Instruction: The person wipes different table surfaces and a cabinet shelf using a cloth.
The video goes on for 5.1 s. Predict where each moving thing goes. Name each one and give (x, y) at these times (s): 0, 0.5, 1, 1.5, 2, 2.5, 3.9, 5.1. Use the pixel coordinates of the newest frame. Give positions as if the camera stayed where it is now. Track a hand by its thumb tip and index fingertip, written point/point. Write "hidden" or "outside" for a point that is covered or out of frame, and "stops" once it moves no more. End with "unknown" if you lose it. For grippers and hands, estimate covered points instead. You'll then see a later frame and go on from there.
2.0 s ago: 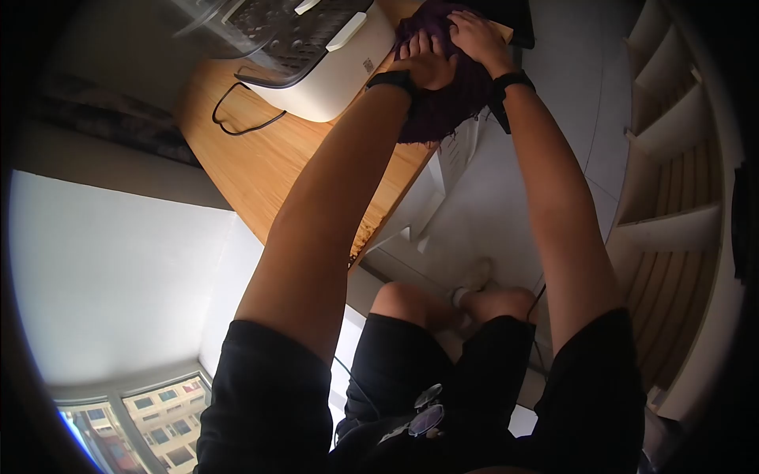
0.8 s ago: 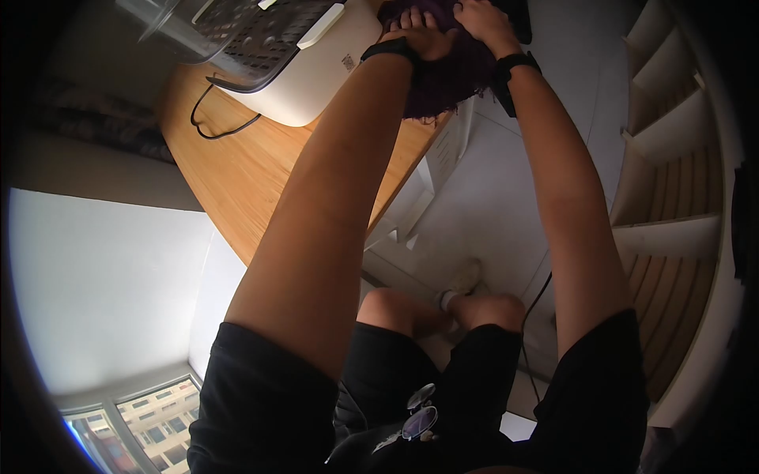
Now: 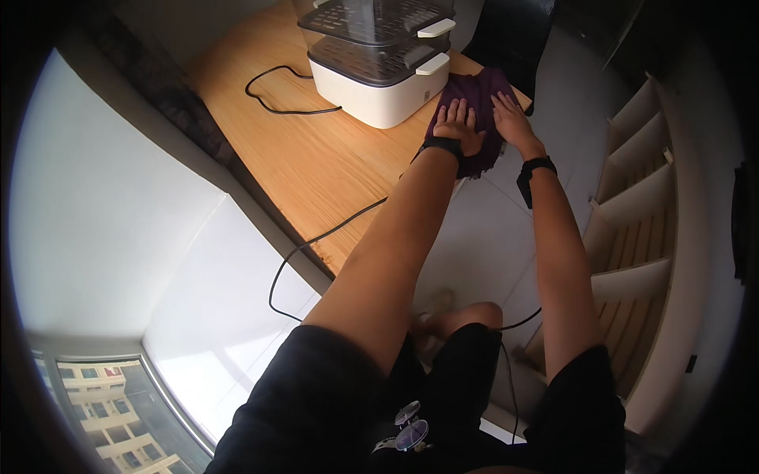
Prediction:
purple cloth: (477, 116) (435, 170) (355, 232) (361, 187) (358, 187) (362, 196) (374, 182) (374, 222)
left hand: (485, 132)/(471, 109) (437, 224)/(426, 181) (355, 241)/(323, 205) (335, 176)/(312, 152) (330, 162)/(318, 134) (322, 161)/(311, 157) (348, 180)/(335, 154) (362, 220)/(356, 183)
right hand: (493, 110)/(493, 96) (452, 174)/(453, 153) (376, 241)/(372, 220) (397, 167)/(404, 143) (381, 173)/(377, 145) (387, 166)/(398, 156) (393, 167)/(400, 140) (391, 193)/(393, 164)

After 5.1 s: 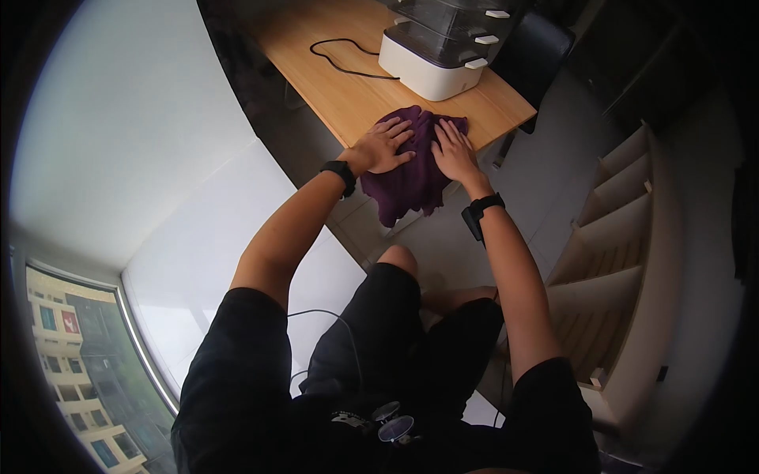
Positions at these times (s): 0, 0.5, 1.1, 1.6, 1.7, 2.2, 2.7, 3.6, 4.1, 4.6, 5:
purple cloth: (416, 164) (422, 143) (422, 140) (428, 138) (427, 141) (385, 180) (368, 152) (368, 139) (390, 161) (406, 172) (426, 164)
left hand: (412, 155)/(408, 131) (416, 119)/(407, 100) (417, 113)/(407, 96) (416, 121)/(406, 103) (417, 130)/(407, 111) (372, 184)/(374, 157) (356, 116)/(348, 98) (357, 103)/(349, 88) (381, 154)/(377, 129) (403, 172)/(391, 148) (432, 154)/(420, 131)

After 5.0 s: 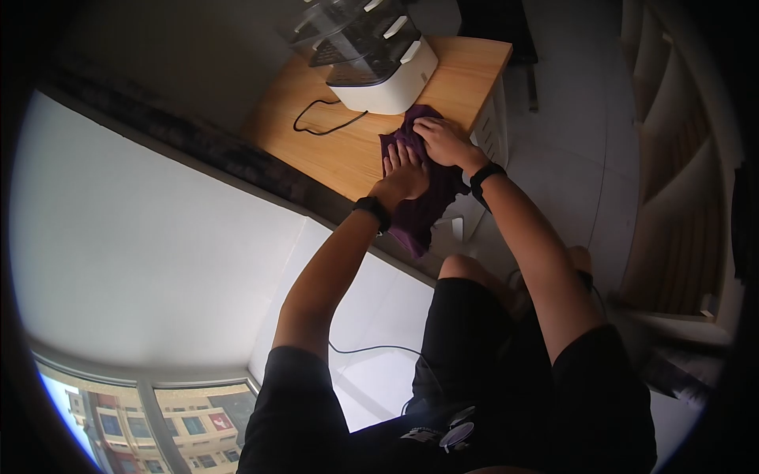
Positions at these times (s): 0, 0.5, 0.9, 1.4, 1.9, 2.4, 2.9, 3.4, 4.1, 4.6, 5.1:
purple cloth: (427, 175) (432, 159) (434, 157) (440, 147) (437, 130) (433, 112) (353, 68) (245, 193) (198, 155) (251, 169) (271, 255)
left hand: (425, 164)/(407, 148) (431, 133)/(415, 118) unknown
right hand: (424, 138)/(413, 127) (438, 111)/(430, 98) (440, 109)/(432, 88) (439, 110)/(431, 93) (442, 96)/(437, 82) (453, 68)/(454, 63) (360, 14)/(351, 14) (233, 69)/(222, 81) (217, 90)/(195, 97) (294, 82)/(287, 85) (345, 201)/(326, 179)

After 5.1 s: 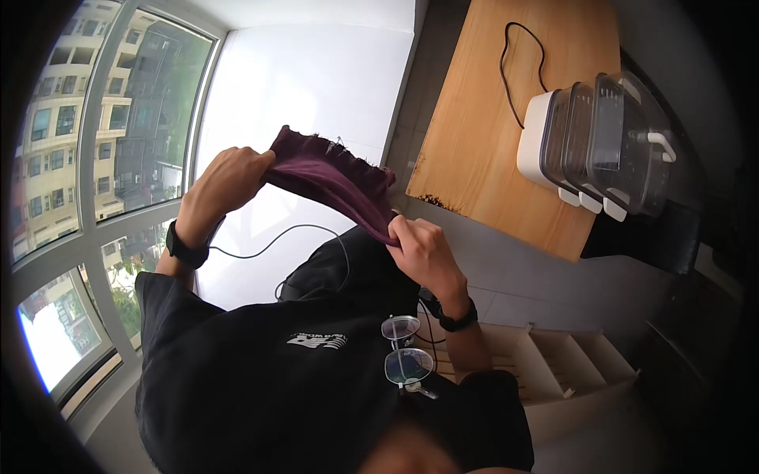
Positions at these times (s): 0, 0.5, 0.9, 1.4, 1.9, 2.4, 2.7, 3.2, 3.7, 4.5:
purple cloth: (332, 175) (318, 194) (281, 240) (295, 200) (335, 172) (342, 157) (345, 151) (349, 141) stops
left hand: (260, 168)/(258, 173) (276, 159)/(270, 156) (242, 207)/(235, 206) (253, 173)/(253, 171) (312, 132)/(313, 128) (341, 147)/(342, 128) (344, 143)/(346, 124) (352, 133)/(353, 115) stops
right hand: (388, 240)/(398, 235) (355, 232)/(359, 237) (338, 260)/(338, 256) (354, 199)/(360, 195) (377, 153)/(378, 147) (348, 157)/(361, 141) (351, 146)/(362, 131) (356, 134)/(363, 121) (360, 130)/(365, 119) (360, 140)/(367, 129)

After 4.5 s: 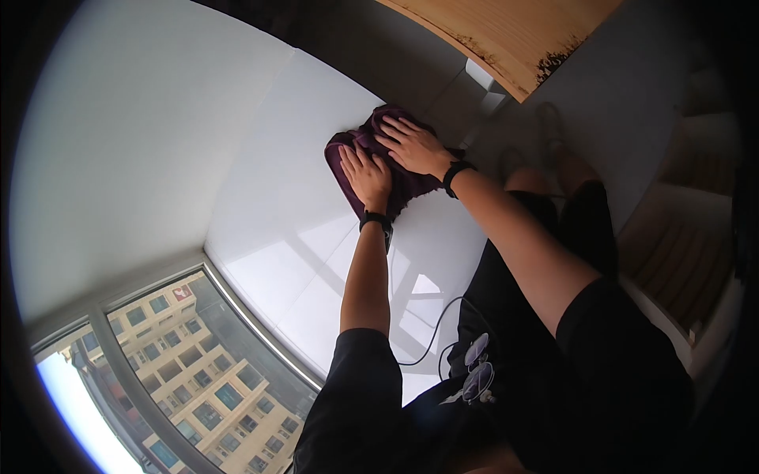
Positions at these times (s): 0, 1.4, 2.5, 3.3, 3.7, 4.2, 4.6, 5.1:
purple cloth: (389, 164) (579, 145) (640, 46) (516, 4) outside (528, 15) (509, 50) (515, 41)
left hand: (374, 155)/(354, 142) (370, 192)/(323, 149) (596, 81)/outside (509, 15)/outside outside (532, 49)/(494, 7) (485, 88)/(432, 57) (487, 51)/(442, 28)
right hand: (390, 152)/(379, 136) (640, 113)/(649, 95) unknown

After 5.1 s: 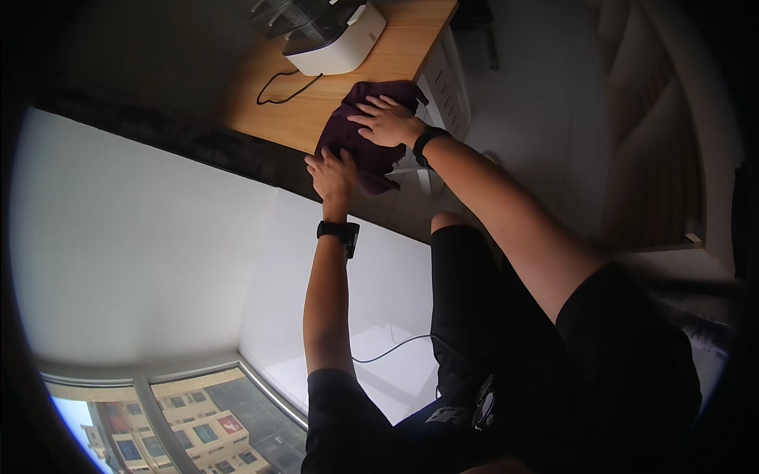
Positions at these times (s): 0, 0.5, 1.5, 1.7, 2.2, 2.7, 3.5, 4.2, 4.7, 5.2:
purple cloth: (365, 134) (362, 132) (354, 127) (352, 127) (361, 129) (361, 125) (369, 138) (363, 135) (352, 126) (354, 125)
left hand: (345, 151)/(323, 150) (348, 132)/(326, 123) (327, 123)/(319, 112) (324, 122)/(318, 112) (345, 129)/(332, 119) (357, 134)/(343, 125) (355, 142)/(342, 136) (346, 125)/(329, 121) (323, 116)/(313, 106) (312, 112)/(307, 100)
right hand: (361, 133)/(351, 117) (356, 124)/(349, 108) (349, 127)/(344, 111) (350, 125)/(346, 110) (354, 114)/(353, 108) (360, 118)/(354, 107) (365, 100)/(363, 92) (361, 123)/(361, 107) (349, 111)/(346, 94) (340, 110)/(338, 96)

